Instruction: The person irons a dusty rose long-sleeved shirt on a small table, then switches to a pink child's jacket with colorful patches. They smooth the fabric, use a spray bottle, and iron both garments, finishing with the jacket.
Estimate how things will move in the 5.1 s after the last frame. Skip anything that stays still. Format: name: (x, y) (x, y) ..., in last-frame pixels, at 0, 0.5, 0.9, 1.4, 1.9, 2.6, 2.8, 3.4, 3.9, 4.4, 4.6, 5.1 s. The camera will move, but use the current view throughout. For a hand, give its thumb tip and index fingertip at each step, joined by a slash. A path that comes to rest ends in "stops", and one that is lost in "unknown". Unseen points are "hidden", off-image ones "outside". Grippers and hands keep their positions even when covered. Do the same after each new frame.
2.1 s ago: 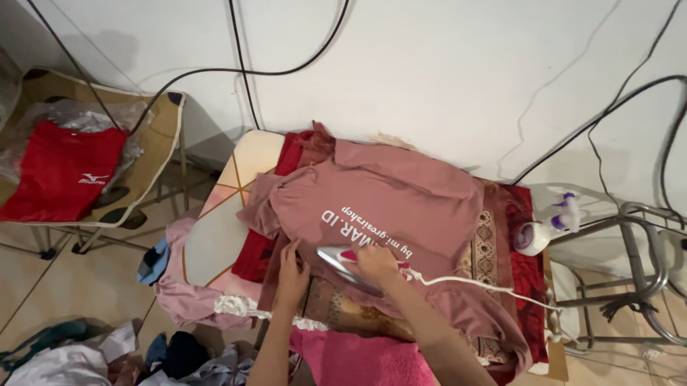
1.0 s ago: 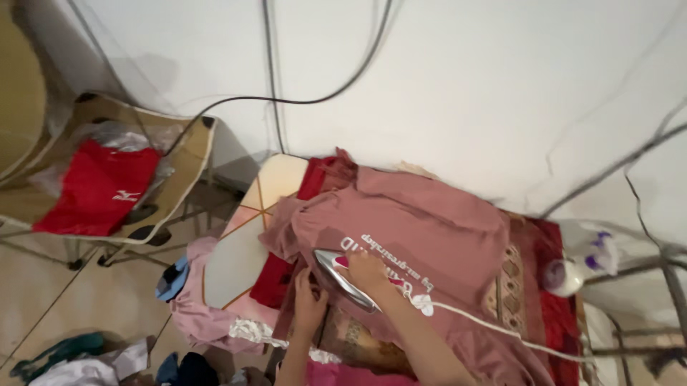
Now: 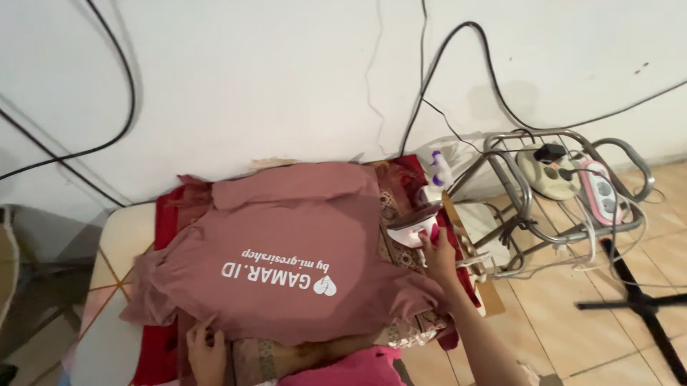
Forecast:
dusty rose long-sleeved shirt: (290, 255) (291, 260) (312, 264) (320, 315) (392, 298) outside outside outside outside outside stops
left hand: (219, 329)/(214, 314) (218, 290)/(208, 290) (262, 263)/(252, 228) (215, 300)/(204, 275) (166, 100)/(161, 78) (552, 385)/(575, 361) outside outside outside outside/(517, 362) outside/(506, 365) (394, 364)/(383, 332)
right hand: (421, 236)/(431, 235) (415, 282)/(419, 263) (337, 284)/(350, 255) (450, 306)/(461, 288) (631, 231)/(626, 208) outside outside outside outside outside outside (427, 368)/(436, 344)

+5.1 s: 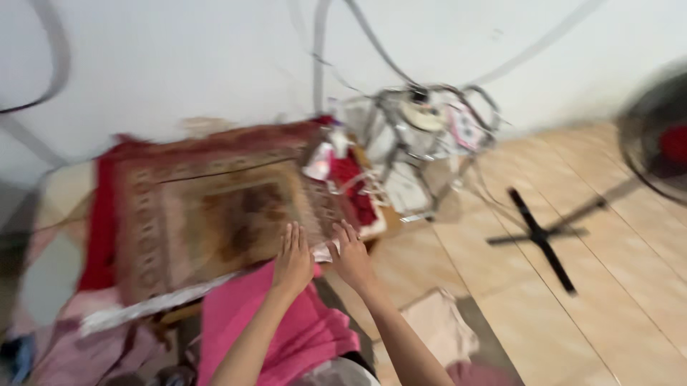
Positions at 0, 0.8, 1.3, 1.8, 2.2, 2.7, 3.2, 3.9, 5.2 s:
pink child's jacket with patches: (91, 348) (91, 348) (91, 348) (91, 348) (100, 352) (106, 357) (94, 350) (94, 318) (91, 88)
blue and black striped garment: (16, 354) (16, 354) (16, 354) (16, 354) (16, 354) (16, 354) (16, 354) (35, 363) hidden
left hand: (311, 252)/(301, 229) (156, 322)/(134, 311) (126, 342)/(102, 335) (137, 349)/(125, 355) (162, 350)/(166, 350) (172, 350)/(176, 355) (140, 356)/(148, 350) (21, 336)/(33, 326) (17, 209)/outside
right hand: (331, 245)/(338, 228) (138, 314)/(125, 303) (127, 336)/(104, 330) (101, 331)/(85, 326) (112, 336)/(102, 327) (111, 335)/(100, 327) (118, 337)/(107, 328) (103, 333)/(104, 326) (68, 81)/(66, 69)

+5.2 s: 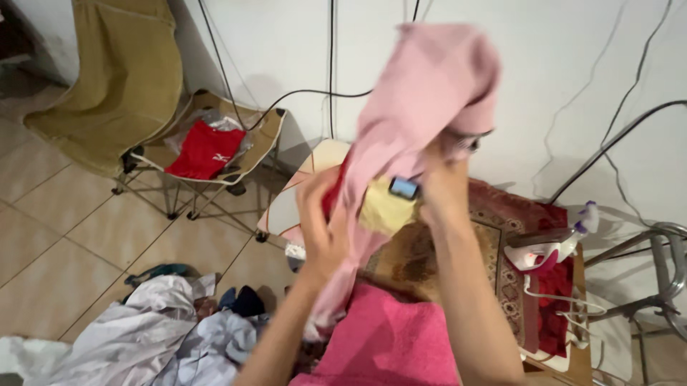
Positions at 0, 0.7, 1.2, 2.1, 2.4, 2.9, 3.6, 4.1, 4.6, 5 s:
pink child's jacket with patches: (413, 134) (392, 239) (454, 256) (443, 274) (426, 252) (423, 264) (416, 265) (416, 249) (417, 249) (440, 268)
blue and black striped garment: hidden (299, 260) (398, 234) (410, 328) (399, 319) (638, 363) (289, 301) stops
left hand: (353, 203)/(334, 176) (357, 225)/(366, 224) (458, 260)/(464, 253) (403, 240)/(411, 236) (383, 206)/(391, 200) (370, 212)/(366, 202) (372, 270)/(367, 264) (327, 187)/(330, 190) (285, 165)/(276, 154) (457, 274)/(457, 234)
right hand: (422, 138)/(420, 125) (431, 209)/(433, 201) (442, 291)/(458, 276) (428, 286)/(430, 277) (421, 304)/(435, 283) (500, 273)/(497, 261) (438, 301)/(433, 275) (476, 301)/(482, 295) (546, 310)/(549, 288) (474, 262)/(476, 244)

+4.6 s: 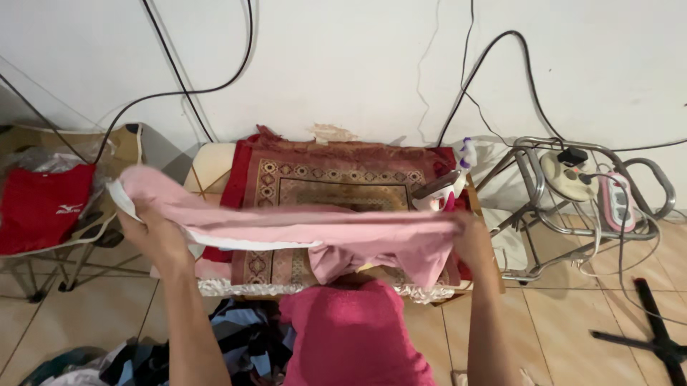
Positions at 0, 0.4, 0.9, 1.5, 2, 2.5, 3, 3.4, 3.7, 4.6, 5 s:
pink child's jacket with patches: (322, 236) (345, 250) (319, 224) (345, 276) (341, 291) (361, 291) (355, 298) (354, 297) (342, 299) (346, 307) (348, 309)
left hand: (139, 197)/(122, 187) (369, 242)/(358, 203) (243, 157)/(241, 132) (331, 361)/(335, 336) (333, 311)/(331, 310) (358, 314)/(360, 290) (367, 340)/(377, 324) (360, 351)/(368, 331) (347, 286)/(348, 270) (347, 276)/(353, 273) (356, 265)/(355, 265)
right hand: (452, 238)/(449, 219) (379, 227)/(376, 209) (418, 295)/(417, 284) (391, 356)/(370, 350) (376, 351)/(375, 318) (455, 320)/(456, 304) (419, 372)/(413, 350) (462, 299)/(456, 294) (419, 309)/(407, 305) (364, 286)/(373, 271) (378, 265)/(379, 259)

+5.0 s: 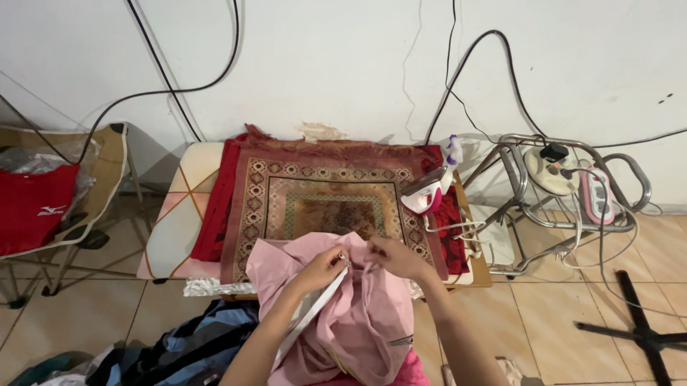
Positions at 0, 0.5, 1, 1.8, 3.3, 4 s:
left hand: (346, 262)/(345, 261) (348, 256)/(346, 254) (352, 257)/(349, 256) (355, 259)/(358, 256) stops

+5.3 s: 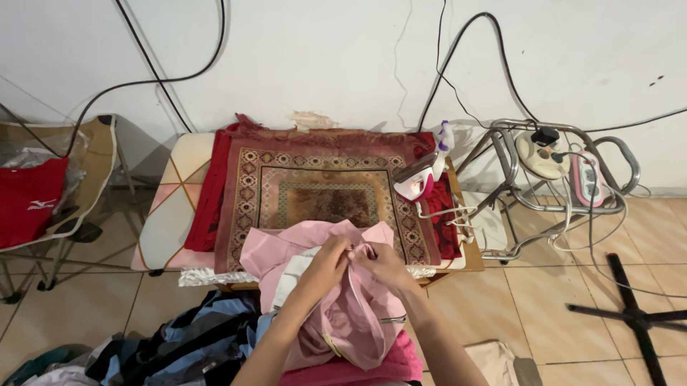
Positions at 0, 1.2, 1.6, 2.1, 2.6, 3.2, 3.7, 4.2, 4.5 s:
right hand: (355, 255)/(355, 258) (356, 259)/(354, 257) (356, 262)/(356, 259) (358, 255)/(358, 251) (359, 257)/(360, 253) (360, 269)/(360, 264) (361, 261)/(360, 257) stops

